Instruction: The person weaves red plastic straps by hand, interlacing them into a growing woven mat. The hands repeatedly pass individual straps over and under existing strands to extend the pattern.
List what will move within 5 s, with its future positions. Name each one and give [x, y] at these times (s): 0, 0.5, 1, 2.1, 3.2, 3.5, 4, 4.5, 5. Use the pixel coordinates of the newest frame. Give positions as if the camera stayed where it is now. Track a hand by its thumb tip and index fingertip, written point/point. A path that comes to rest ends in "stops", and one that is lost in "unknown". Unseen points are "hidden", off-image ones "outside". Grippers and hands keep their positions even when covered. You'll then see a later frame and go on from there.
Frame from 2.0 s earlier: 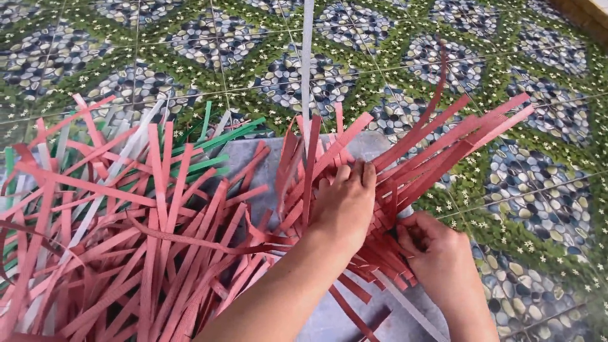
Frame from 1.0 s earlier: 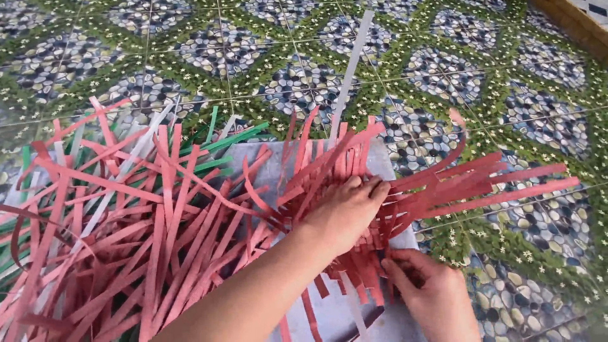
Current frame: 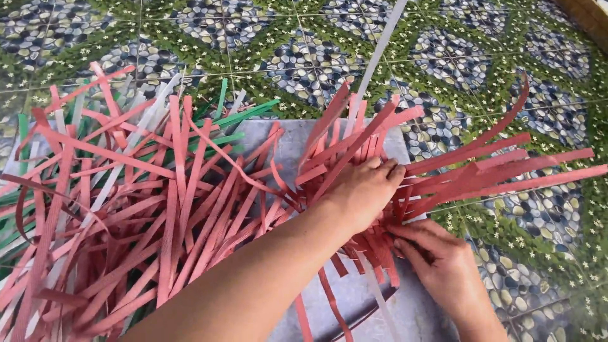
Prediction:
left hand: [372, 201]/[402, 165] [375, 208]/[404, 166] [367, 198]/[405, 166] [363, 201]/[400, 170] [353, 202]/[394, 176] [355, 205]/[394, 177] [377, 217]/[394, 179] [350, 218]/[361, 227] [368, 215]/[411, 191]
right hand: [401, 242]/[388, 231] [396, 237]/[392, 227] [401, 243]/[398, 229] [406, 248]/[396, 238] [413, 245]/[401, 235] [400, 245]/[393, 238] [396, 245]/[385, 230] [403, 252]/[391, 239] [409, 255]/[404, 242]

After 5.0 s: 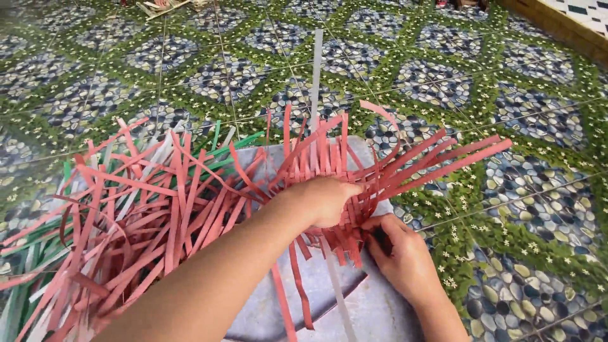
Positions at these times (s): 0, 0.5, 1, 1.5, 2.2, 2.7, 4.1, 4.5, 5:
left hand: [326, 205]/[365, 185] [342, 198]/[355, 200] [348, 210]/[356, 200] [352, 208]/[357, 201] [336, 205]/[349, 202] [332, 205]/[356, 201] [319, 209]/[341, 215] [307, 219]/[332, 224] [304, 256]/[332, 240]
right hand: [371, 240]/[365, 229] [373, 241]/[365, 230] [368, 243]/[358, 223] [362, 240]/[354, 223] [356, 229]/[356, 230] [365, 236]/[349, 223] [353, 232]/[353, 228] stops

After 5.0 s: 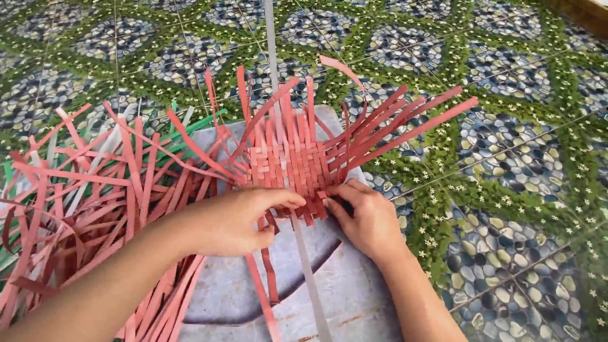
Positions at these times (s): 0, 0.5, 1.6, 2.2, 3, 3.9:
red woven strap mat: [288, 174] [288, 177] [281, 172] [279, 173] [280, 173] [273, 174]
left hand: [269, 228]/[299, 209] [316, 226]/[312, 204] [318, 190]/[321, 179] [312, 186]/[304, 178] [309, 188]/[315, 163] [300, 199]/[298, 199]
right hand: [326, 200]/[323, 196] [327, 200]/[326, 198] [329, 212]/[324, 199] [329, 199]/[328, 199] [323, 205]/[324, 201] [326, 198]/[325, 203]

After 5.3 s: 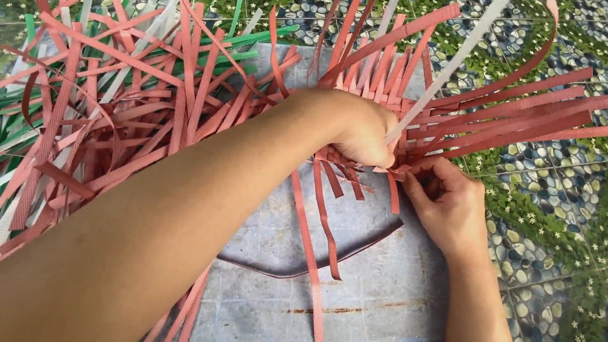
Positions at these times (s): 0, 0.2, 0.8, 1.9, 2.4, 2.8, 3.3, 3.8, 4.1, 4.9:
left hand: [377, 160]/[376, 157] [373, 172]/[386, 168] [374, 170]/[370, 159] [376, 166]/[365, 167] [374, 159]/[364, 154] [380, 163]/[368, 161] [369, 176]/[383, 161] [359, 190]/[382, 163] [375, 185]/[372, 169] [379, 199]/[371, 180]
right hand: [404, 176]/[409, 176] [408, 176]/[410, 175] [409, 175]/[414, 178] [409, 173]/[413, 177] [409, 175]/[412, 177] [407, 177]/[409, 172] [410, 178]/[404, 161] [407, 176]/[402, 148] [404, 171]/[398, 151] [415, 169]/[399, 147]

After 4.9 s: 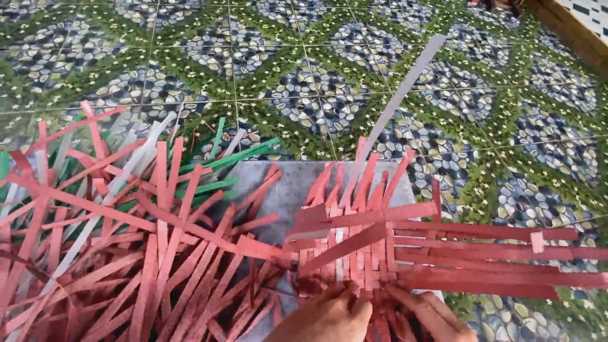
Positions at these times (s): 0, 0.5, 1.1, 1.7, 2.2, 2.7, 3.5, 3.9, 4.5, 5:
left hand: outside/[357, 314] [412, 316]/[374, 307] [380, 312]/[381, 286] [375, 328]/[379, 291] [385, 335]/[378, 288] [393, 332]/[389, 297] outside/[390, 301] outside/[390, 295] [379, 312]/[387, 294] [375, 328]/[387, 297]
right hand: [404, 308]/[384, 284] [427, 315]/[410, 306] [415, 291]/[415, 287] [411, 290]/[408, 290] [490, 300]/[492, 299] [434, 299]/[441, 276] [428, 280]/[427, 273] [427, 285]/[416, 263] [417, 313]/[415, 291] [409, 313]/[415, 296]

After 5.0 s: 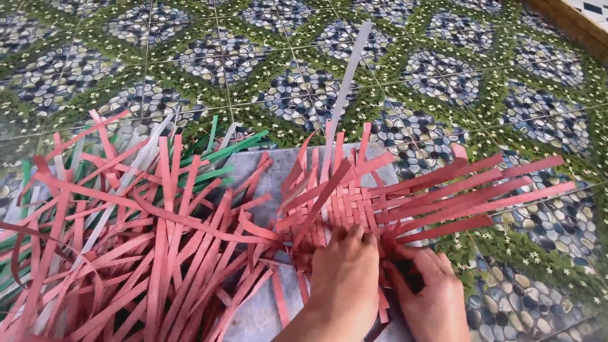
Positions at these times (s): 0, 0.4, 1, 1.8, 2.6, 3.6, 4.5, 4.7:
red woven strap mat: [336, 226] [336, 226] [340, 231] [342, 232] [340, 232] [334, 218] [338, 207] [330, 221]
left hand: [360, 280]/[369, 253] [359, 275]/[369, 256] [359, 243]/[377, 206] [349, 233]/[391, 207] [354, 237]/[377, 214] [366, 245]/[381, 182] [352, 244]/[360, 178] [351, 248]/[379, 185]
right hand: [390, 266]/[395, 251] [388, 267]/[391, 249] [391, 267]/[393, 248] [388, 270]/[394, 253] [388, 267]/[391, 249] [384, 268]/[387, 254] [384, 269]/[391, 258] [368, 269]/[376, 262]

